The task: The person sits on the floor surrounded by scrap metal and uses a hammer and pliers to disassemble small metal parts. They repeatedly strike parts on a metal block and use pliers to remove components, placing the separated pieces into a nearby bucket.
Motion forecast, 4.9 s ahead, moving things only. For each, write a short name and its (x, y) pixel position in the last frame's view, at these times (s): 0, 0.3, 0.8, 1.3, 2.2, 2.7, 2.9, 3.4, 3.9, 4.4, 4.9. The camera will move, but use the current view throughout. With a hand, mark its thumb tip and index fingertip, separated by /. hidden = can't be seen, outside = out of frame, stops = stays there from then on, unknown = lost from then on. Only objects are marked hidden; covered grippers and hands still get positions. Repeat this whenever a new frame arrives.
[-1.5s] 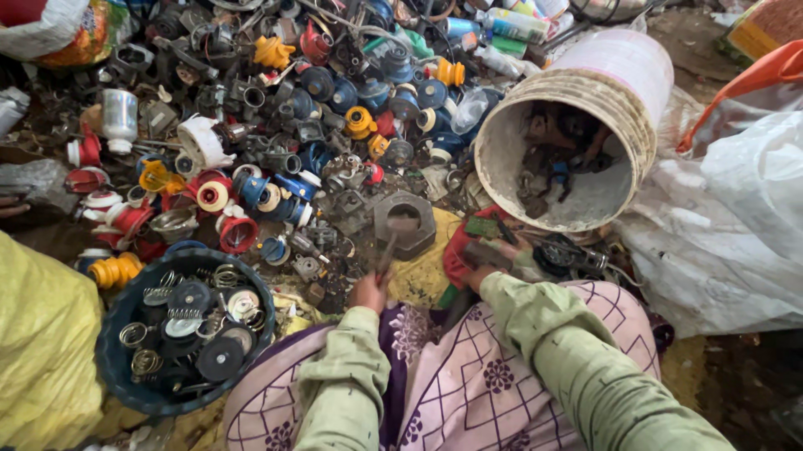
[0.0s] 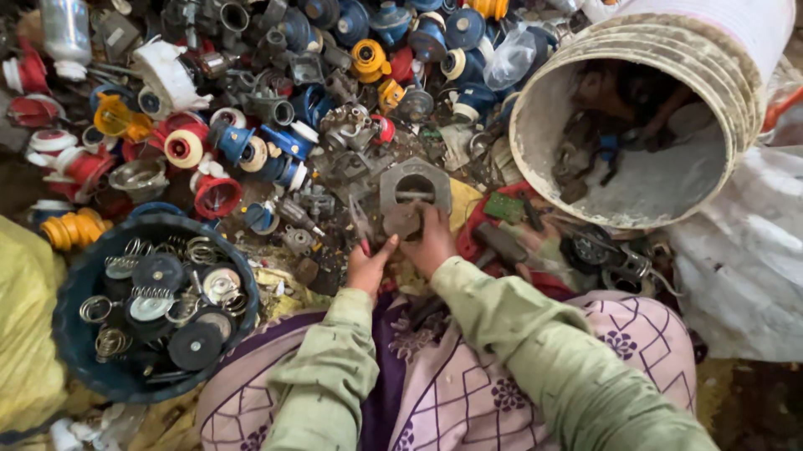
red-handled pliers: (363, 234) (366, 221) (350, 236) (350, 271) (364, 277) (368, 277) (369, 274) (344, 251) (367, 266) (371, 262) (376, 261)
left hand: (394, 240)/(387, 246) (395, 226)/(377, 239) (371, 248)/(361, 249) (365, 267)/(358, 260) (382, 294)/(372, 288) (385, 298)/(374, 290) (386, 300)/(373, 288) (359, 278)/(340, 274) (380, 285)/(372, 277) (387, 276)/(385, 267) (391, 280)/(389, 268)
right hand: (399, 239)/(420, 203) (420, 267)/(443, 224) (420, 269)/(412, 214) (419, 263)/(411, 213) (414, 262)/(404, 216) (414, 261)/(404, 216) (415, 262)/(406, 216) (419, 262)/(407, 215) (422, 263)/(410, 215) (419, 262)/(410, 214) (429, 240)/(455, 205)

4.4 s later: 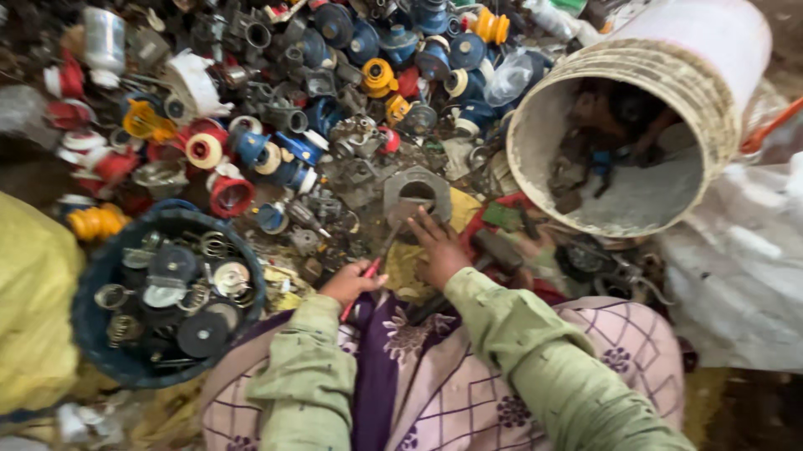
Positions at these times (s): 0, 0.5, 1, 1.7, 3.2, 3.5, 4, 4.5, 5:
hammer with dark handle: (482, 264) (482, 264) (465, 282) (487, 273) (423, 242) (423, 247) (440, 247) (469, 214) (486, 250)
red-handled pliers: (374, 266) (379, 263) (389, 252) (385, 253) (378, 257) (377, 254) (374, 248) (354, 257) (369, 305)
small round metal cap with spring: (403, 215) (404, 224) (390, 237) (384, 238) hidden hidden hidden (392, 272) (392, 272)
left hand: (389, 279)/(387, 271) (392, 283)/(390, 272) (399, 275)/(377, 249) (394, 273)/(391, 266) (391, 275)/(393, 270) (384, 272)/(379, 262) (385, 277)/(379, 267) (357, 256)/(352, 249) (45, 209)/(80, 130)
right hand: (420, 267)/(412, 220) (429, 245)/(455, 213) (455, 256)/(457, 266) (472, 248)/(473, 250) (412, 245)/(439, 259) (420, 257)/(450, 268) (432, 251)/(449, 242) (457, 231)/(461, 258) (452, 252)/(457, 261)

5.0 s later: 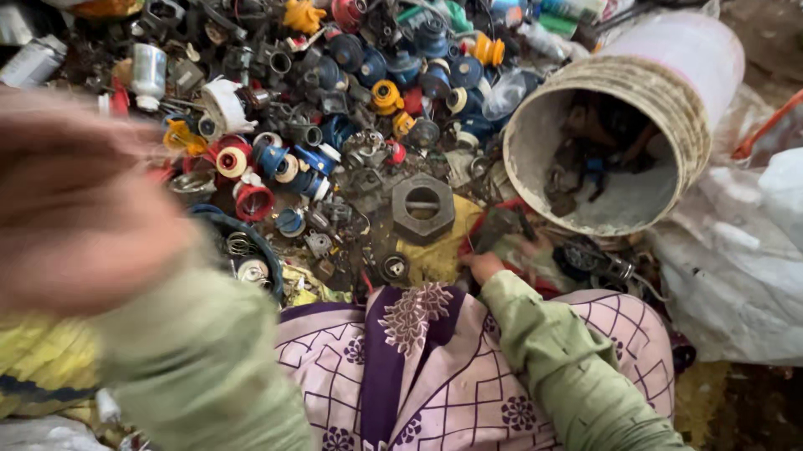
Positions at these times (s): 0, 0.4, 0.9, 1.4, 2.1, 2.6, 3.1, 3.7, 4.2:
hammer with dark handle: (484, 251) (483, 267) (492, 270) stops
small round metal cap with spring: (395, 267) (395, 267) (397, 240) (403, 244) (399, 250) (402, 247) (392, 248) (393, 253) (380, 245)
left hand: (127, 184)/(153, 128) (387, 278)/(393, 244) (402, 272)/(393, 242) (411, 281)/(391, 245) (414, 282)/(395, 256) (394, 265)/(390, 255) (405, 278)/(396, 262) (397, 286)/(394, 270) (395, 263)/(380, 258)
right hand: (454, 255)/(459, 264) (454, 301)/(464, 295) (428, 261)/(425, 252) (425, 248)/(408, 252) (420, 257)/(404, 260) (426, 251)/(408, 258) (419, 260)/(408, 263) (416, 266)/(407, 270) (429, 246)/(407, 256)

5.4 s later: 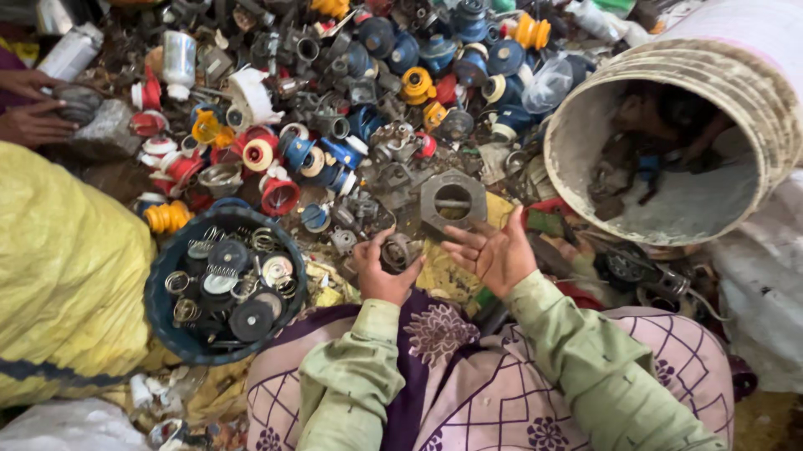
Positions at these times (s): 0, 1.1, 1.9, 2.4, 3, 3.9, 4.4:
red-handled pliers: hidden hidden hidden hidden hidden (377, 271) (363, 239)
small round metal cap with spring: (398, 253) (416, 270) (419, 266) (425, 272) (433, 269) (465, 238) (461, 229)
left hand: (422, 260)/(390, 230) (437, 276)/(411, 250) (440, 284)/(416, 241) (436, 279)/(431, 252) (445, 279)/(423, 241) (394, 267)/(374, 269) (370, 246)/(372, 247)
right hand: (524, 204)/(459, 213) (439, 259)/(448, 265) (446, 257)/(453, 257) (447, 255)/(451, 266) (466, 242)/(468, 273) (491, 222)/(476, 228) (492, 218)/(473, 217)

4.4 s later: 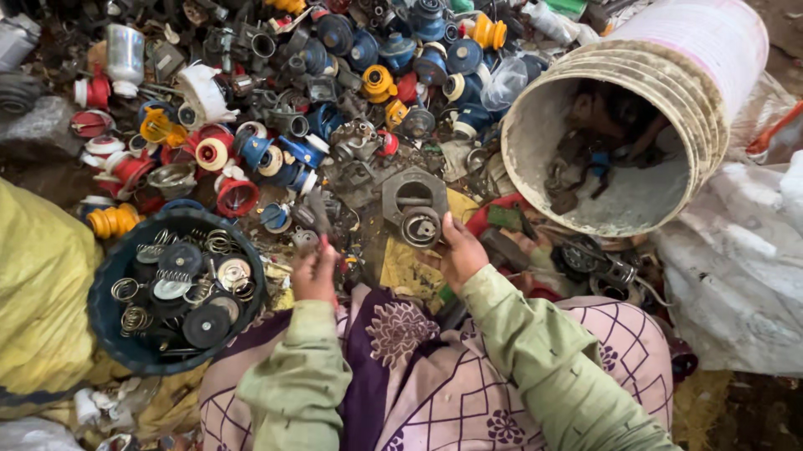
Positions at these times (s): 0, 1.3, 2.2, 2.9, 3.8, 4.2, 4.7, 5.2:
red-handled pliers: (324, 239) (376, 303) (370, 305) (368, 301) (365, 301) (348, 294) (359, 297) (359, 303)
small round metal cap with spring: (420, 227) (406, 245) (400, 249) (395, 245) (395, 249) (371, 238) (381, 236) (382, 239)
left hand: (330, 247)/(333, 248) (360, 315)/(384, 298) (353, 295)/(373, 316) (349, 289)/(361, 312) (341, 290)/(357, 310) (336, 291)/(348, 297) (347, 297)/(357, 303) (353, 300)/(362, 295)
right hand: (450, 216)/(432, 215) (429, 232)/(417, 232) (424, 232)/(414, 230) (424, 230)/(403, 239) (418, 237)/(405, 238) (424, 233)/(411, 241) (472, 205)/(460, 203) outside

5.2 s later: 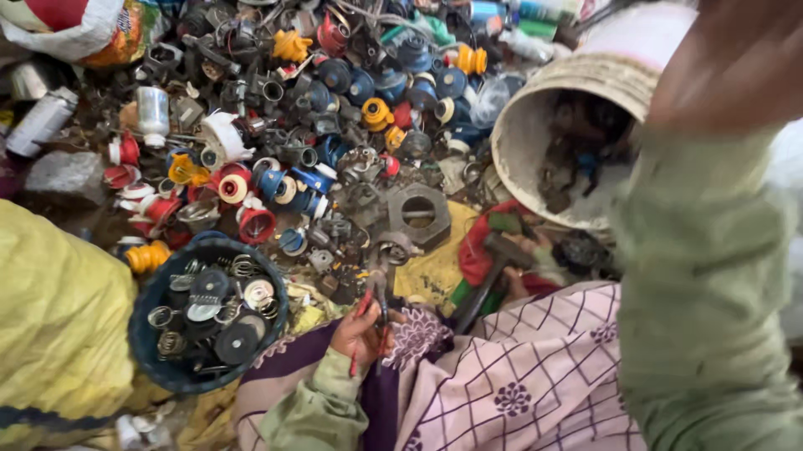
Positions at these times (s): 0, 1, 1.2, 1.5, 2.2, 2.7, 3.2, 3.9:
red-handled pliers: (376, 309) (387, 306) (390, 305) (392, 308) (397, 318) (404, 323) (401, 330) (381, 295)
small round metal cap with spring: (393, 248) (426, 243) (429, 244) (426, 244) (422, 250) (435, 252) (430, 263) (381, 252)
left hand: (371, 307)/(379, 302) (379, 321)/(400, 295) (381, 323)/(400, 308) (385, 326)/(395, 322) (385, 310)/(395, 328) (389, 315)/(418, 324) (385, 317)/(421, 327) (367, 271)/(387, 285)
right hand: outside (444, 237)/(434, 237) (449, 234)/(432, 244) (445, 236)/(428, 246) (432, 249)/(429, 261) (431, 253)/(425, 247) (427, 267)/(421, 260) (485, 257)/(486, 253)

